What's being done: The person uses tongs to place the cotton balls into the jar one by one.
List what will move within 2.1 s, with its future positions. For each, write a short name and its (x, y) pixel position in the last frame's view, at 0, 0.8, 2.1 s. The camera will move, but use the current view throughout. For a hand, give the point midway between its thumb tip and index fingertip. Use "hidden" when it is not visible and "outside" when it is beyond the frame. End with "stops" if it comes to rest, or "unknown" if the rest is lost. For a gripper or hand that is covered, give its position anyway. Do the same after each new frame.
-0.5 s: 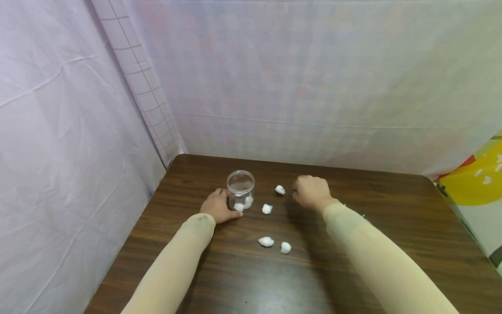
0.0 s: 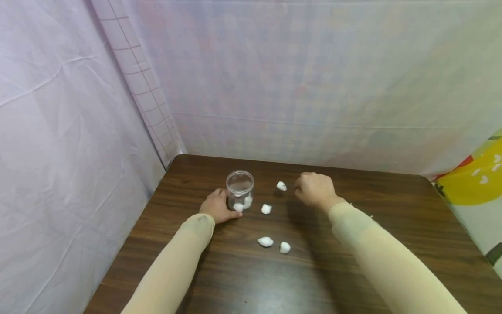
metal tweezers: (293, 187) (272, 172) (255, 179)
white cotton ball: (282, 186) (259, 171) (248, 196)
right hand: (310, 191) (288, 176) (269, 181)

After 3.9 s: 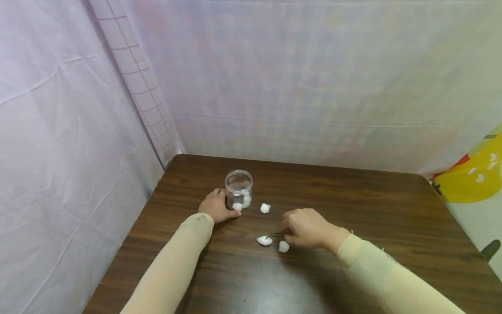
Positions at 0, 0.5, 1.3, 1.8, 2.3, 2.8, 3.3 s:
metal tweezers: (278, 235) (277, 239) (278, 231) (287, 214) (289, 196) (276, 178) (258, 176)
oval white cotton ball: (264, 241) (265, 241) (265, 235) (273, 215) (274, 198) (262, 178) (244, 177)
right hand: (294, 233) (295, 238) (293, 230) (298, 213) (300, 197) (289, 180) (270, 177)

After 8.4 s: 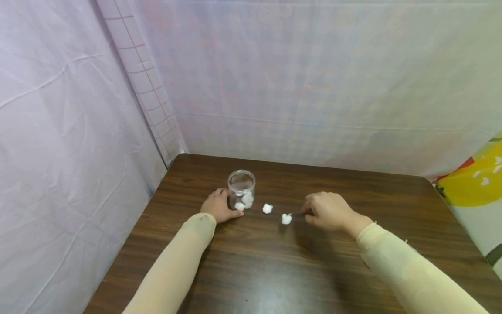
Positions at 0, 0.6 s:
metal tweezers: (300, 214) (290, 185)
white cotton ball: (286, 219) (276, 189)
right hand: (310, 213) (301, 187)

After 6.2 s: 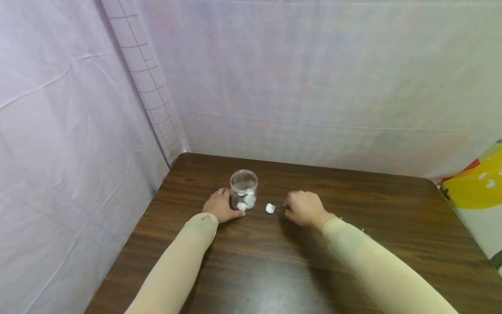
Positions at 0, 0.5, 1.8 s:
metal tweezers: (282, 207) (284, 205) (273, 172)
white cotton ball: (270, 208) (272, 206) (259, 172)
right hand: (298, 210) (299, 209) (286, 175)

